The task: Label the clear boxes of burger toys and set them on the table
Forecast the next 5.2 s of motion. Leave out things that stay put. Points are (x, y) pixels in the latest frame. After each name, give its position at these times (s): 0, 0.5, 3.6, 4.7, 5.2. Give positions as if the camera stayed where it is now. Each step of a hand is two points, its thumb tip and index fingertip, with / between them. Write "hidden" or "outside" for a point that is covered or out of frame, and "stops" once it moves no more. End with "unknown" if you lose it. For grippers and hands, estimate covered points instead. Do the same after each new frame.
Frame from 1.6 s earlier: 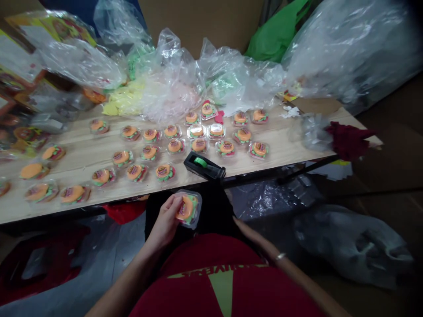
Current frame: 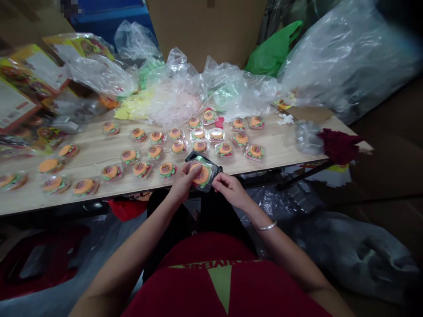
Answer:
clear box with burger toy: (50, 166) (50, 166) (90, 150) (149, 177) (149, 177)
left hand: (201, 167)/(202, 165) (203, 169)/(203, 168) (102, 152)/(80, 147) (89, 145)/(57, 146) (78, 141)/(59, 143)
right hand: (214, 184)/(217, 190) (219, 183)/(219, 188) (175, 190)/(177, 186) (173, 184)/(175, 183) unknown

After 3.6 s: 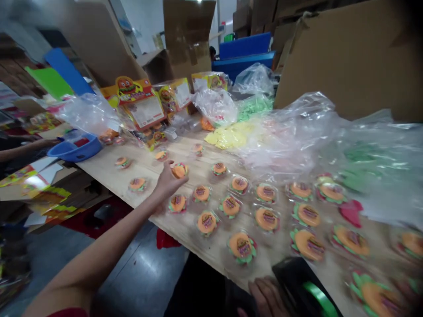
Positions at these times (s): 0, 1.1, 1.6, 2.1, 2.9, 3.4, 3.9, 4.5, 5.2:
clear box with burger toy: (161, 156) (163, 155) (165, 152) outside hidden outside outside hidden hidden
clear box with burger toy: (178, 171) (218, 243) stops
left hand: (186, 177)/(173, 163) (179, 160)/(160, 152) (174, 153)/(162, 149) outside/(244, 285) unknown
right hand: (246, 301)/(248, 288) (245, 283)/(247, 277) unknown

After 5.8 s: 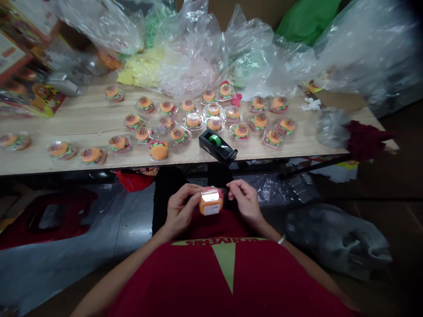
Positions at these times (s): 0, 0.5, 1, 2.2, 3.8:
clear box with burger toy: (211, 202) (215, 188) (210, 212) (205, 184) (205, 165)
left hand: (199, 199)/(204, 197) (211, 218)/(213, 206) (213, 195)/(210, 200) (207, 173)/(207, 175) (205, 152)/(204, 157)
right hand: (232, 186)/(229, 187) (220, 195)/(216, 177) (215, 223)/(208, 196) (226, 190)/(221, 180) (231, 167)/(230, 172)

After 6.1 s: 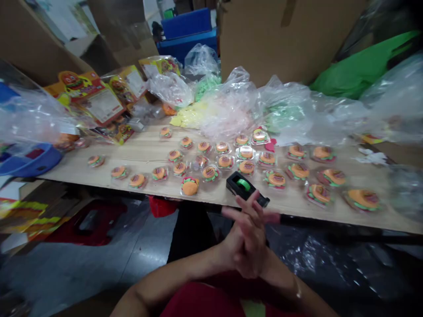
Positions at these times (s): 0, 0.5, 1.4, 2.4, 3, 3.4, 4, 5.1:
clear box with burger toy: (190, 187) (190, 188) (229, 244) (240, 265) (239, 277) (239, 277) (239, 280) (235, 269)
left hand: (240, 210)/(247, 199) (186, 181)/(186, 180) (224, 230)/(228, 225) (219, 249)/(237, 249) (233, 263)/(236, 256) (233, 259)/(236, 257) (237, 262)/(243, 263) (231, 249)/(242, 257)
right hand: (231, 259)/(227, 223) (227, 214)/(221, 206) (240, 238)/(244, 242) (246, 298)/(242, 260) (248, 266)/(240, 259) (250, 262)/(247, 266) (256, 269)/(247, 266) (252, 292)/(244, 299)

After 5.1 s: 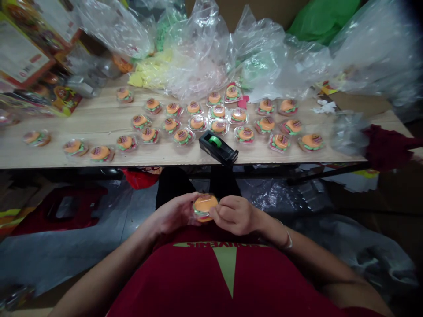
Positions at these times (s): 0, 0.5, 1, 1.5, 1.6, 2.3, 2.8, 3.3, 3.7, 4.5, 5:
clear box with burger toy: (205, 207) (206, 181) (203, 174) (199, 166) (200, 162) (203, 160) (204, 168) (212, 209) (211, 218) (213, 209) (214, 215)
left hand: (200, 192)/(211, 197) (210, 189)/(197, 165) (208, 182)/(198, 169) (206, 172)/(196, 162) (206, 167)/(197, 157) (207, 166)/(195, 157) (211, 176)/(197, 163) (206, 198)/(208, 197) (212, 206)/(211, 212) (207, 199)/(207, 201) (208, 206)/(206, 212)
right hand: (217, 217)/(211, 224) (224, 183)/(225, 189) (236, 158)/(232, 159) (235, 153)/(236, 157) (235, 156)/(236, 160) (215, 168)/(216, 170) (215, 175)/(213, 180) (223, 202)/(219, 204) (221, 211)/(220, 214) (225, 201)/(225, 203) (225, 206)/(225, 210)

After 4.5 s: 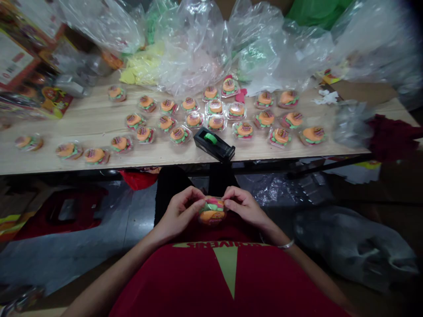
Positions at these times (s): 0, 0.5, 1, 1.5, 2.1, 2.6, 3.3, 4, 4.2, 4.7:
clear box with burger toy: (212, 210) (213, 216) (214, 215) (213, 210) (218, 207) (203, 207) (205, 212) (209, 219) (210, 222) (212, 222)
left hand: (205, 201)/(205, 202) (207, 208)/(205, 214) (209, 203)/(206, 208) (208, 192)/(206, 198) (206, 212)/(207, 208) (201, 202)/(196, 200) (208, 216)/(207, 201) (215, 231)/(217, 214) (220, 239)/(222, 216) (219, 239)/(223, 216)
right hand: (224, 201)/(224, 203) (224, 207)/(225, 210) (217, 201)/(214, 206) (209, 192)/(212, 196) (221, 190)/(222, 196) (216, 202)/(207, 189) (211, 195)/(206, 196) (214, 208)/(217, 211) (220, 212)/(221, 216) (221, 213)/(222, 217)

